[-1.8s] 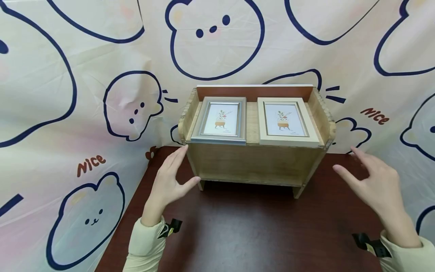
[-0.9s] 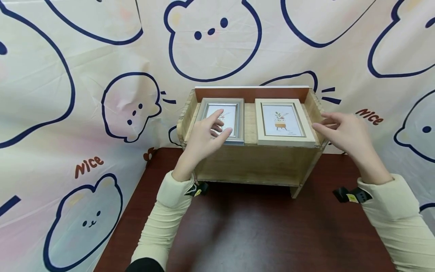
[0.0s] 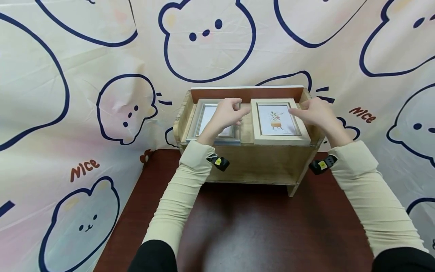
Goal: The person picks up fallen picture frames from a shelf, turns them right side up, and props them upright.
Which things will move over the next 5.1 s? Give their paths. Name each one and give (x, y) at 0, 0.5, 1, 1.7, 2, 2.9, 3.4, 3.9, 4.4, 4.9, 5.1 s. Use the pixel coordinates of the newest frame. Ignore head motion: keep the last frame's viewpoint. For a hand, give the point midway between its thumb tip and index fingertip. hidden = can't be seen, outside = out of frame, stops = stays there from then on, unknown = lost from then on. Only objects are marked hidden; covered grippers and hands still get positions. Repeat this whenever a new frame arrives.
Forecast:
cream picture frame: (277, 120) (277, 120) (277, 120) (276, 117) (276, 116) (276, 111) (278, 109) (279, 105) (281, 101) (282, 98) (282, 97)
left hand: (243, 107) (250, 107) (253, 110) (254, 109) (250, 109) (250, 111) (249, 109) (251, 104) (251, 99) stops
right hand: (289, 111) (285, 110) (287, 111) (294, 109) (294, 111) (296, 106) (295, 107) (297, 103) (299, 98) (300, 95) (300, 94)

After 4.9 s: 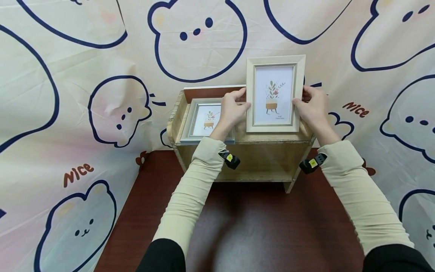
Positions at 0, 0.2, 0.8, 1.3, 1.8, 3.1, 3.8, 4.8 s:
left hand: (244, 95) (244, 94) (245, 96) (245, 94) (245, 94) (247, 97) (249, 99) (258, 101)
right hand: (292, 92) (292, 91) (293, 91) (293, 91) (293, 89) (292, 57) (287, 53) (282, 52)

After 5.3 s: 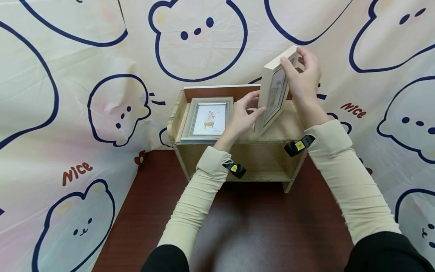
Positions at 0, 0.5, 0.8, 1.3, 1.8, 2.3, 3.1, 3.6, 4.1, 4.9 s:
left hand: (261, 100) (261, 100) (263, 102) (267, 107) (268, 108) (264, 109) (256, 112) (253, 112) (244, 110) (249, 111)
right hand: (285, 52) (273, 59) (274, 59) (278, 60) (278, 61) (277, 62) (273, 62) stops

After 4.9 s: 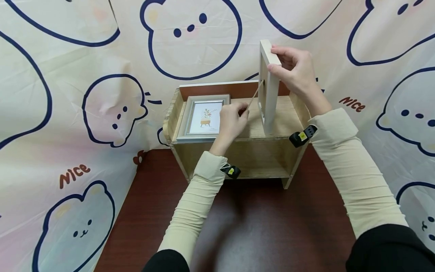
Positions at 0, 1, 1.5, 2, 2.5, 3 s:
left hand: (244, 109) (241, 111) (241, 111) (248, 92) (256, 84) (257, 81)
right hand: (266, 58) (248, 63) (246, 65) (256, 41) (248, 47) (245, 51)

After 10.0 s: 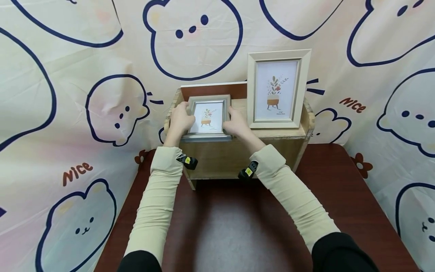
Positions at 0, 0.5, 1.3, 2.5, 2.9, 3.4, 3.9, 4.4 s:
silver picture frame: (207, 117) (208, 113) (206, 105) (206, 99) (206, 96) stops
left hand: (185, 110) (184, 110) (177, 104) (178, 99) (177, 97) (177, 95) (175, 96) (169, 87)
right hand: (223, 114) (223, 115) (226, 107) (228, 98) (229, 95) (227, 90) (224, 64) (219, 57)

